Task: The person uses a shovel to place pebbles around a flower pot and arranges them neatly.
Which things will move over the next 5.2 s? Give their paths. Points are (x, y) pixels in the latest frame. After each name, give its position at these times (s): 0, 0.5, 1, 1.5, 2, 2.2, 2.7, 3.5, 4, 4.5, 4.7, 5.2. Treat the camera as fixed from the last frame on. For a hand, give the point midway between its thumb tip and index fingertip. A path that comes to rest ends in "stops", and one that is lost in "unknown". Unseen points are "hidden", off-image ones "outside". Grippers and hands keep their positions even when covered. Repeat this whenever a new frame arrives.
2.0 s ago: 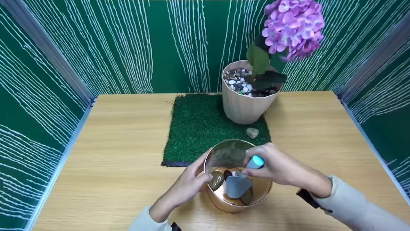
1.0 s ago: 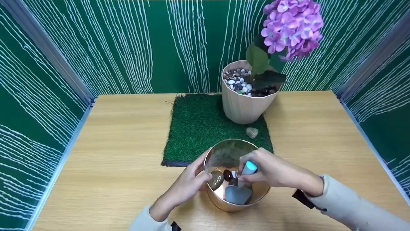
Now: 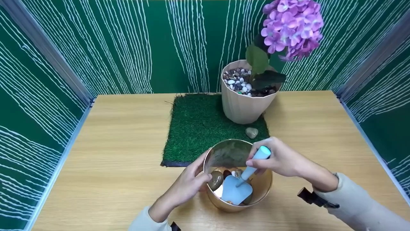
light blue toy shovel: (243, 180) (244, 179) (246, 176) (249, 175) (250, 171) (253, 166) (263, 150) (280, 131) (283, 124) (275, 125) (273, 124) (266, 126)
small orange pebble: hidden (228, 201) (228, 200) (228, 198) (227, 194) (229, 187) (236, 168) (252, 143) (255, 131) (249, 129) (247, 128) (242, 128)
right hand: (255, 163) (261, 157) (266, 153) (267, 152) (269, 149) (273, 144) (286, 129) (307, 112) (310, 107) (301, 110) (298, 111) (291, 114)

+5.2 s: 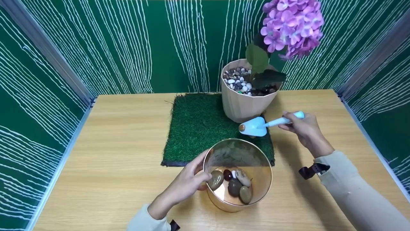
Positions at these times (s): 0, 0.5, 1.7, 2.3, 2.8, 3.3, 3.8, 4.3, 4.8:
light blue toy shovel: (266, 125) (263, 126) (279, 119) (284, 118) (277, 126) (262, 141) (248, 150) (239, 157) (235, 160)
small orange pebble: (242, 128) (239, 130) (235, 134) stops
right hand: (292, 113) (287, 114) (307, 108) (317, 104) (307, 110) (287, 122) (268, 134) (253, 143) (246, 149)

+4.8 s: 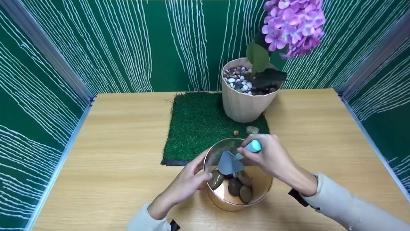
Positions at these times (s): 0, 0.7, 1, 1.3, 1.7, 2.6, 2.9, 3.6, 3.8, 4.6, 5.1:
light blue toy shovel: (236, 159) (233, 165) (232, 167) (231, 169) (230, 178) (234, 184) (233, 184) (239, 177) (241, 175) (243, 173) (247, 168)
large glossy brown pebble: (216, 178) (216, 181) (216, 183) (216, 185) (220, 190) (225, 199) (225, 198) (224, 195) (224, 194) (224, 192) (226, 186)
right hand: (247, 148) (243, 155) (241, 156) (240, 157) (238, 164) (240, 172) (241, 170) (254, 157) (257, 155) (263, 151) (266, 147)

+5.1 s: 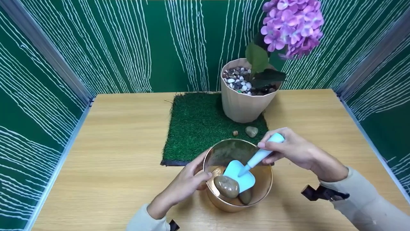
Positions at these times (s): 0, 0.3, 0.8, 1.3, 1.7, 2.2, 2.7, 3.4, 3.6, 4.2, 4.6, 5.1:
light blue toy shovel: (247, 168) (253, 160) (268, 141) (280, 123) (277, 121) (264, 125) (253, 126) (249, 128) (249, 127) (254, 126) (266, 120) (273, 129)
large glossy brown pebble: (226, 186) (231, 177) (243, 153) (253, 132) (253, 125) (242, 127) (232, 126) (227, 128) (227, 128) (222, 128) stops
right hand: (266, 147) (274, 139) (291, 120) (305, 105) (303, 105) (288, 111) (276, 115) (271, 117) (272, 116) (277, 114) (293, 107) (304, 110)

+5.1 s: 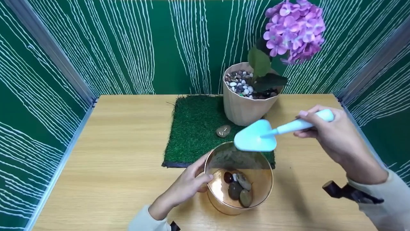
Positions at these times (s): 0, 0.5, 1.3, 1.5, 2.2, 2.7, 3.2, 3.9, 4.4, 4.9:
light blue toy shovel: (274, 132) (253, 152) (242, 161) (240, 162) (235, 169) (231, 180) (231, 181) (229, 182) (228, 183) (231, 184)
dark red pebble: (228, 178) (228, 178) (228, 178) (228, 178) (222, 184) (216, 195) (217, 197) (218, 197) (218, 198) (220, 200)
dark grey round pebble: (235, 191) (235, 191) (235, 191) (235, 191) (234, 192) (230, 200) (232, 202) stops
right hand: (305, 114) (273, 140) (250, 156) (249, 157) (243, 162) (240, 170) (239, 171) (237, 171) (236, 172) (240, 170)

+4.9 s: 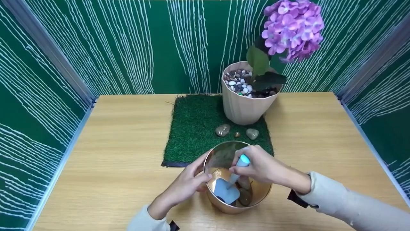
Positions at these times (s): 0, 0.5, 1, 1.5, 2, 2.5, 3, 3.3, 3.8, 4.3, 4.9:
light blue toy shovel: (231, 184) (239, 178) (245, 177) (247, 174) (257, 157) (275, 131) (287, 121) (287, 124) (286, 122) (294, 117) (286, 130)
dark red pebble: (220, 199) (222, 199) (223, 197) (223, 194) (230, 172) (245, 140) (260, 123) (262, 124) (257, 127) (257, 127) hidden
right hand: (239, 170) (254, 160) (264, 155) (266, 153) (280, 137) (303, 114) (313, 108) (311, 112) (309, 113) (319, 107) (315, 113)

